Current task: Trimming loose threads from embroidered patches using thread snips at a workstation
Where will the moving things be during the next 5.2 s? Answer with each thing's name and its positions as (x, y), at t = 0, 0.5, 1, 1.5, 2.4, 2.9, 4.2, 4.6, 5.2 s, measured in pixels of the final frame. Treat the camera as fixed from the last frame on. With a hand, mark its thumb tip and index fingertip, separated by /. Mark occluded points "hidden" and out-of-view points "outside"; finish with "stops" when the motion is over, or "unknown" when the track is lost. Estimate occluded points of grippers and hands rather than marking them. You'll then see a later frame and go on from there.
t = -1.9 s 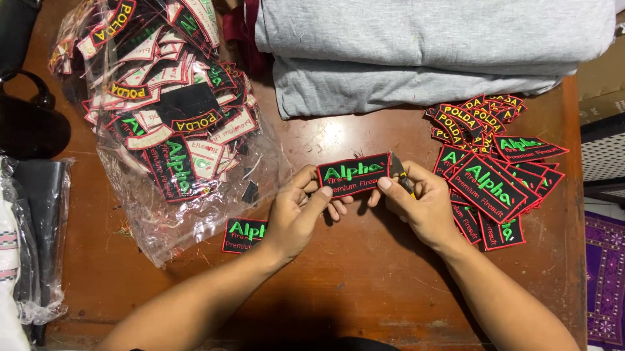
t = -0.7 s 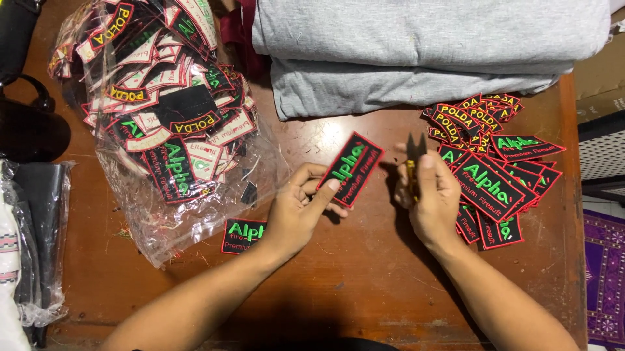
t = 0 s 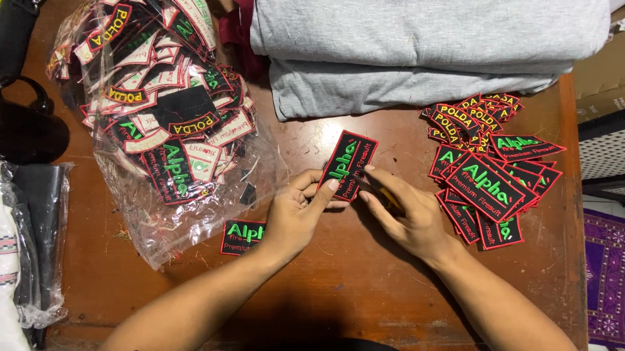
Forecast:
yellow and black thread snips: (382, 193) (378, 195) (377, 196) (375, 196) stops
right hand: (363, 194)/(363, 170) (364, 195)/(357, 176) (365, 195)/(358, 174) (366, 196)/(360, 175) (369, 196)/(359, 183) stops

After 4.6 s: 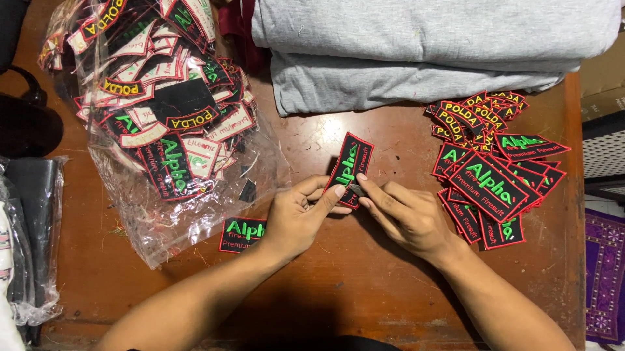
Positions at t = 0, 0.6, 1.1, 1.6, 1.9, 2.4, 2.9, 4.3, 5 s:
black Alpha embroidered patch with red border: (350, 170) (347, 166) (355, 174) (356, 184) (364, 187) (366, 190) (357, 217) (338, 203) (343, 203)
yellow and black thread snips: (374, 201) (375, 197) (415, 168) (413, 184) (419, 179) (451, 177) (412, 185) (418, 172) (405, 171)
left hand: (340, 191)/(347, 185) (337, 185)/(344, 181) (342, 191)/(347, 184) (350, 196)/(353, 187) (341, 191)/(346, 184) (343, 195)/(347, 190) (364, 218)/(360, 203) (345, 199)/(346, 190) (348, 196)/(350, 189)
right hand: (369, 199)/(359, 182) (369, 196)/(360, 182) (429, 166)/(401, 148) (382, 182)/(382, 180) (397, 178)/(395, 174) (432, 156)/(410, 170) (392, 176)/(394, 196) (406, 173)/(406, 146) (387, 185)/(383, 166)

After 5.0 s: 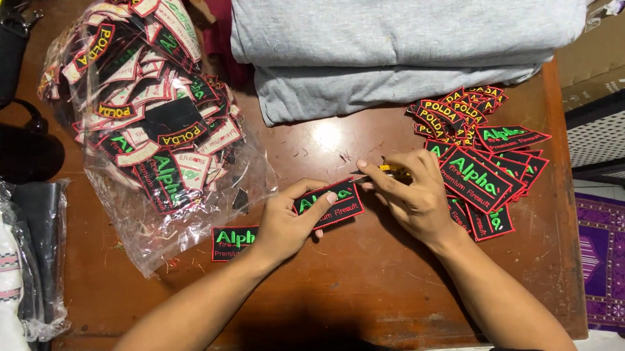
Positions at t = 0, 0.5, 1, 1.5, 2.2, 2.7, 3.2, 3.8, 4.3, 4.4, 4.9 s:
yellow and black thread snips: (384, 170) (384, 171) (392, 169) (386, 172) (387, 174) (387, 174) (387, 176) (388, 175) (391, 170) (392, 174) (385, 202)
right hand: (369, 184)/(362, 166) (367, 184)/(360, 166) (373, 179)/(369, 161) (369, 185)/(365, 167) (369, 187)/(365, 171) (369, 184)/(367, 174) (370, 183)/(367, 176) (374, 185)/(368, 174) (377, 181)/(370, 159) (391, 181)/(372, 158) (357, 190)/(363, 192)

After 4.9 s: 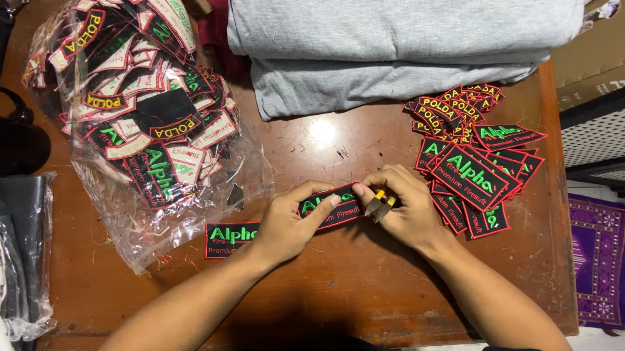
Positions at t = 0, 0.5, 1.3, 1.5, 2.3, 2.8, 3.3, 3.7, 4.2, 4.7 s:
black Alpha embroidered patch with red border: (331, 206) (330, 205) (331, 207) (331, 207) (332, 208) (331, 208) (327, 203) (322, 197) stops
yellow and black thread snips: (384, 199) (393, 192) (386, 201) (388, 202) (387, 201) (385, 201) (389, 198) (404, 173) (388, 164) (381, 164)
left hand: (336, 198)/(341, 191) (333, 196)/(338, 189) (336, 198)/(341, 190) (334, 199)/(340, 192) (334, 199)/(341, 192) (335, 201)/(341, 193) (329, 195)/(334, 190) (322, 187)/(327, 185) (318, 186)/(322, 185) (323, 188)/(325, 186)
right hand: (356, 187)/(362, 189) (363, 180)/(360, 179) (357, 188)/(360, 186) (358, 186)/(361, 188) (358, 186)/(362, 185) (359, 188)/(365, 191) (369, 183)/(373, 186) (402, 174)/(382, 143) (376, 172)/(377, 144) (369, 178)/(363, 161)

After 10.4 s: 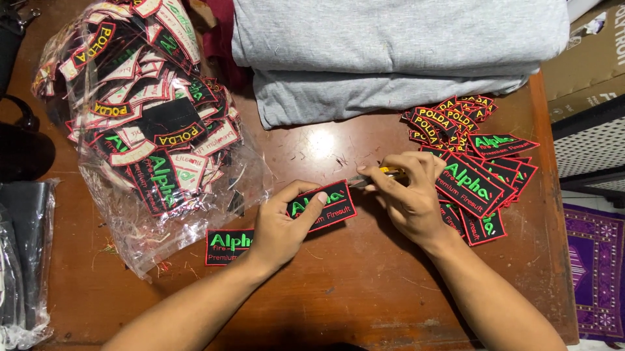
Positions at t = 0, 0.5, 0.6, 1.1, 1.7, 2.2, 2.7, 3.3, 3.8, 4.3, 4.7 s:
right hand: (367, 186)/(362, 169) (365, 188)/(362, 171) (365, 187)/(362, 170) (362, 190)/(358, 174) (361, 188)/(358, 175) (367, 184)/(361, 174) (367, 184)/(361, 176) (364, 188)/(359, 174) (364, 189)/(359, 175) (371, 180)/(365, 169) (381, 170)/(371, 153)

